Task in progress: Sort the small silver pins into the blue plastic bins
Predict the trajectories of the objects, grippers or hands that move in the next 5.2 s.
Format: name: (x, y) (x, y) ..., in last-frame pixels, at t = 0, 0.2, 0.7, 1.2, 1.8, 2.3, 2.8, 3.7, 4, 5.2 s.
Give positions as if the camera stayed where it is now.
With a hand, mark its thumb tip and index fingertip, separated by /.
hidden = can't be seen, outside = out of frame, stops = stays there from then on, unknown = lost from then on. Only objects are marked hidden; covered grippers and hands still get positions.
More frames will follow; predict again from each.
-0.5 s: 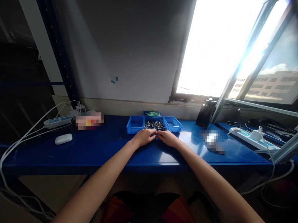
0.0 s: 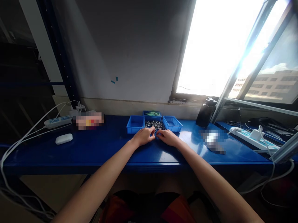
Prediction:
left hand: (155, 136)/(154, 134) (155, 136)/(155, 135) (155, 134)/(154, 135) (158, 136)/(160, 132) (156, 134)/(159, 130) (156, 133)/(158, 131) (155, 136)/(154, 136) (157, 135)/(156, 133) (157, 136)/(158, 134) (155, 135)/(154, 135)

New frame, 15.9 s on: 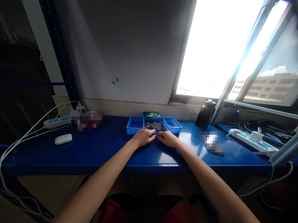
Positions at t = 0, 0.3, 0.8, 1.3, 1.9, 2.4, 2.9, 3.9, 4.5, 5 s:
small silver pins: hidden hidden (153, 133) (153, 132) (155, 134) (153, 131) (147, 126) hidden hidden hidden
left hand: (156, 137)/(154, 136) (156, 137)/(154, 136) (155, 137)/(153, 137) (155, 135)/(154, 135) (156, 137)/(157, 136) (154, 134)/(153, 134) (150, 128)/(145, 130) (150, 136)/(151, 133) (151, 136)/(151, 133) (153, 138)/(153, 137)

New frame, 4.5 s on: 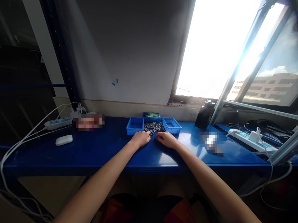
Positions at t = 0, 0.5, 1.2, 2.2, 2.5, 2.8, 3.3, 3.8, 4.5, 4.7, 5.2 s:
left hand: (151, 136)/(151, 133) (153, 138)/(153, 138) (153, 138)/(152, 139) (156, 137)/(157, 134) (156, 138)/(159, 134) (156, 138)/(157, 136) (154, 138)/(154, 137) (154, 138)/(153, 137) (158, 139)/(158, 135) (157, 138)/(157, 135) (154, 136)/(153, 136)

